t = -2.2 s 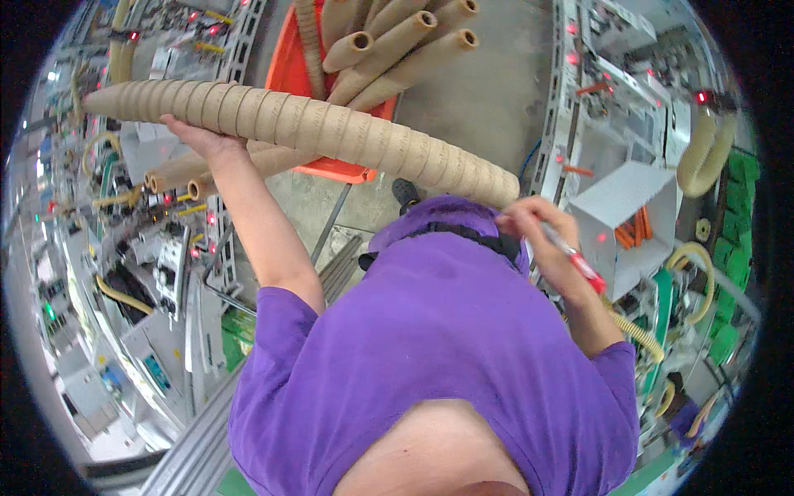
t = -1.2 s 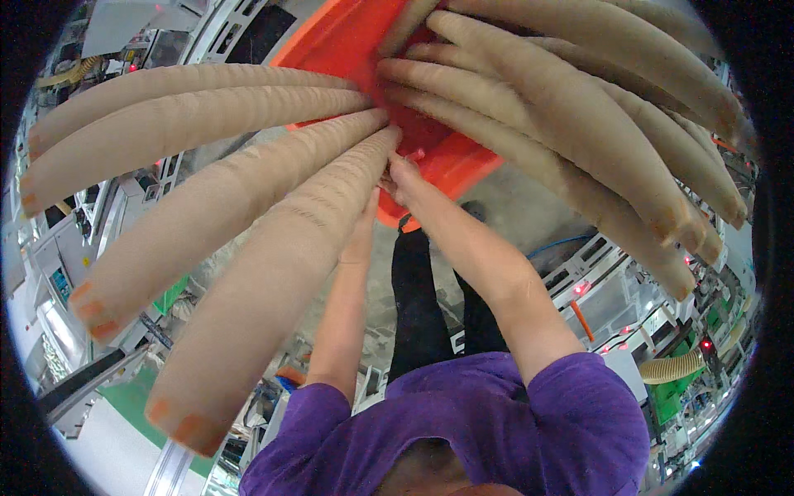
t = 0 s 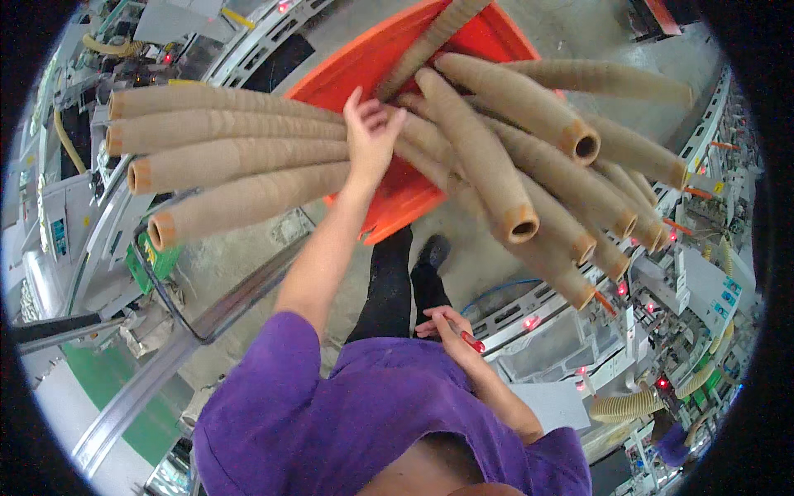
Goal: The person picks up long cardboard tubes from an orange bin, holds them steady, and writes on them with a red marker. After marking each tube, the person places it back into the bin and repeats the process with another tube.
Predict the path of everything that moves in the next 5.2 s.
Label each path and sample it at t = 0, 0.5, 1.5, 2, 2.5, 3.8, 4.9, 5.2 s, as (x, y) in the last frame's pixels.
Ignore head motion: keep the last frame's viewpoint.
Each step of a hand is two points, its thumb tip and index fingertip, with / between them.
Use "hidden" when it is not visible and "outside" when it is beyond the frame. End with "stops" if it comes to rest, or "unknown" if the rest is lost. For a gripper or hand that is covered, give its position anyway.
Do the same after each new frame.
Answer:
stack of cardboard cones: (434, 37) outside outside outside outside (528, 395) (475, 432) (473, 432)
red marker pen: (466, 336) (474, 280) (525, 201) (484, 180) (442, 242) (527, 439) outside outside
stack of cardboard cones: (474, 143) (474, 143) (502, 92) (639, 98) stops
stack of cardboard cones: (515, 97) (515, 97) (530, 125) (577, 61) stops
left hand: (406, 114)/(360, 90) (485, 5)/outside (393, 18)/outside (390, 24)/(366, 3) (369, 13)/outside (440, 293)/(591, 284) (433, 414)/(499, 393) (431, 418)/(506, 397)
right hand: (432, 311)/(424, 310) (440, 265)/(452, 236) (522, 153)/(488, 151) (481, 142)/(491, 132) (432, 216)/(446, 206) (492, 430)/(508, 408) (581, 495)/(551, 491) outside/(554, 491)

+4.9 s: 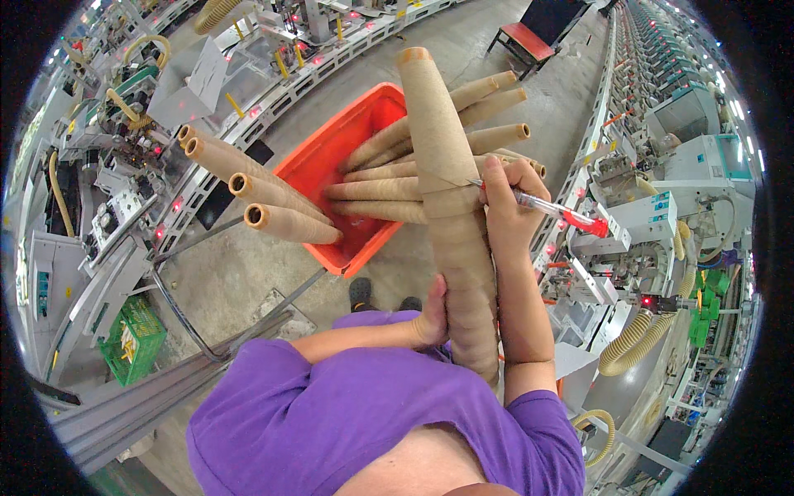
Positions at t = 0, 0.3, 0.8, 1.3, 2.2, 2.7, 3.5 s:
stack of cardboard cones: (469, 285) (467, 286) (470, 296) (471, 300) (471, 305) stops
red marker pen: (546, 207) (550, 209) (560, 219) (562, 221) (554, 262) (560, 258) (561, 245)
left hand: (432, 274)/(473, 271) (432, 274)/(480, 273) (434, 281)/(485, 283) (432, 285)/(481, 277) (435, 282)/(488, 276) (437, 281)/(486, 273) (438, 285)/(482, 273)
right hand: (489, 160)/(492, 189) (493, 163)/(491, 185) (512, 170)/(510, 203) (515, 174)/(512, 205) (499, 207)/(505, 240) (511, 204)/(510, 234) (517, 200)/(517, 233)

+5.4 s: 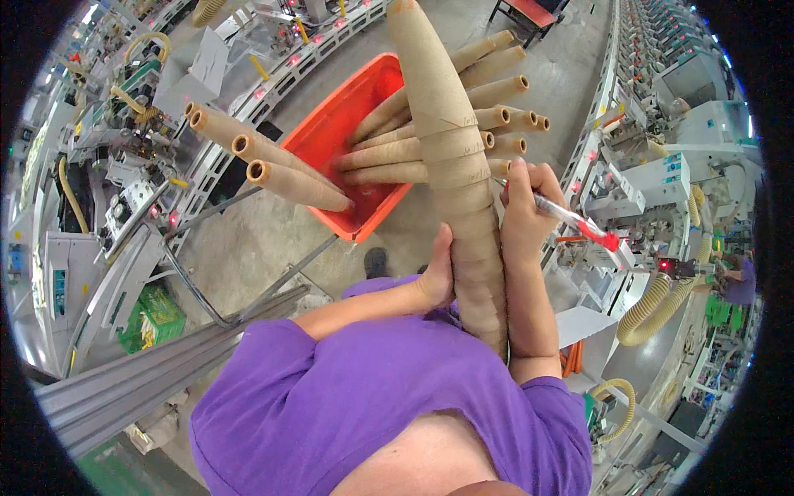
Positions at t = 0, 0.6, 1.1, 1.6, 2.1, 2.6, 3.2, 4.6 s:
red marker pen: (564, 216) (554, 238) (559, 231) (561, 223) (550, 264) (558, 256) (561, 243) (555, 259)
left hand: (435, 219)/(493, 217) (441, 218)/(503, 212) (438, 214)/(500, 214) (435, 215)/(497, 220) (437, 213)/(502, 224) (439, 211)/(507, 228) (433, 208)/(503, 225) (430, 207)/(498, 224)
right hand: (512, 161)/(515, 196) (505, 185)/(514, 219) (510, 181)/(515, 212) (515, 180)/(518, 211) (499, 212)/(505, 240) (512, 205)/(518, 236) (520, 199)/(522, 230) (511, 218)/(519, 248)

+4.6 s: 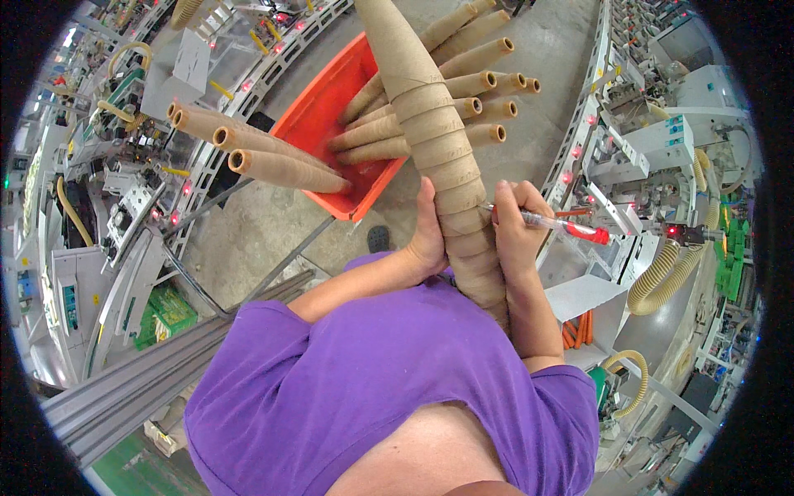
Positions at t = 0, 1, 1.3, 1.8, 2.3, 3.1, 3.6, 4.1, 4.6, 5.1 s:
stack of cardboard cones: (464, 221) (460, 217) (461, 217) (461, 217) (450, 186) (444, 179) stops
red marker pen: (551, 223) (542, 248) (548, 239) (548, 232) (547, 223) (546, 236) (552, 230) (553, 225) (544, 254) (546, 242)
left hand: (411, 177)/(488, 189) (414, 173)/(475, 186) (412, 172)/(477, 189) (413, 175)/(476, 194) (391, 139)/(463, 156) (386, 136)/(458, 152) (385, 137)/(459, 155) (385, 138)/(459, 157) (380, 138)/(452, 153) (380, 138)/(450, 153)
right hand: (499, 181)/(510, 213) (490, 203)/(496, 229) (498, 198)/(504, 225) (503, 196)/(509, 225) (485, 188)/(491, 199) (484, 187)/(495, 218) (492, 183)/(498, 214) (501, 183)/(509, 214) (485, 209)/(493, 236) (493, 200)/(498, 230)

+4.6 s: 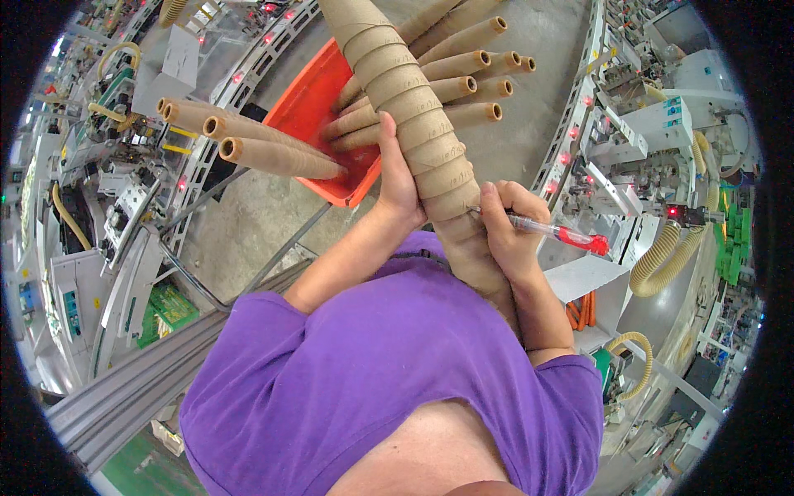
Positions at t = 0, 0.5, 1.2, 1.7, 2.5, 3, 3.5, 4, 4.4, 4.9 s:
stack of cardboard cones: (437, 156) (438, 157) (436, 158) (433, 159) (431, 157) (411, 112) (398, 100) (403, 99) stops
red marker pen: (546, 231) (548, 218) (551, 216) (541, 237) (545, 223) (553, 197) (540, 202) (548, 199) (553, 194) (556, 187)
left hand: (371, 116)/(447, 129) (371, 117)/(444, 129) (369, 117)/(441, 128) (371, 115)/(437, 127) (368, 116)/(434, 128) (349, 80)/(428, 90) (375, 117)/(441, 132) (382, 115)/(445, 131) stops
right hand: (483, 185)/(492, 212) (491, 176)/(497, 207) (494, 179)/(500, 208) (483, 200)/(493, 227) (492, 189)/(500, 218) (505, 168)/(508, 199) (463, 161)/(480, 190) (478, 158)/(490, 190) (488, 154)/(496, 186) (493, 149)/(504, 183)

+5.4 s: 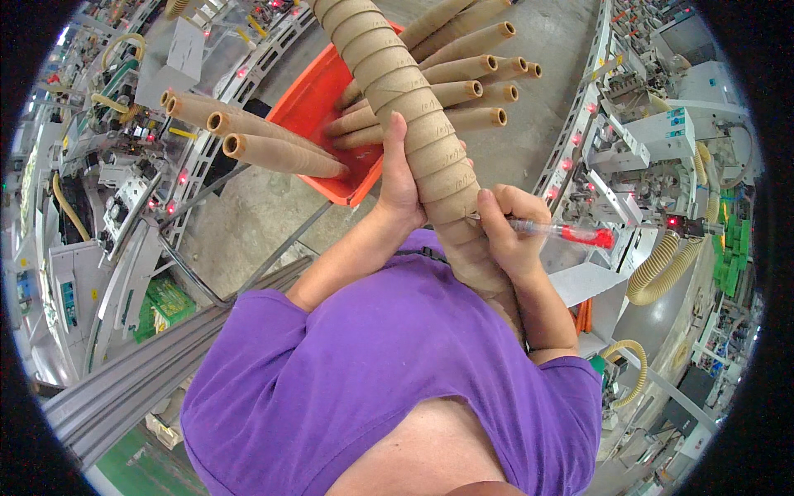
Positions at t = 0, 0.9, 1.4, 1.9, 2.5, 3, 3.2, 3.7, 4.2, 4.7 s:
stack of cardboard cones: (408, 99) (406, 98) (403, 95) (394, 89) (394, 87) (394, 88) (385, 84) (380, 86) (383, 83) (379, 76)
red marker pen: (550, 229) (554, 217) (562, 220) (546, 227) (549, 215) (552, 223) (538, 242) (541, 240) (549, 225) (548, 227)
left hand: (386, 110)/(447, 133) (385, 110)/(445, 131) (376, 100)/(441, 117) (370, 93)/(432, 111) (371, 93)/(432, 110) (365, 91)/(426, 107) (356, 85)/(419, 99) (354, 89)/(414, 101) (356, 85)/(419, 101) (350, 77)/(411, 93)
right hand: (481, 191)/(492, 217) (495, 178)/(506, 210) (494, 179)/(504, 209) (478, 187)/(488, 214) (488, 179)/(500, 209) (491, 182)/(502, 213) (472, 204)/(488, 229) (477, 200)/(489, 228) (488, 191)/(503, 221) (489, 192)/(497, 220)

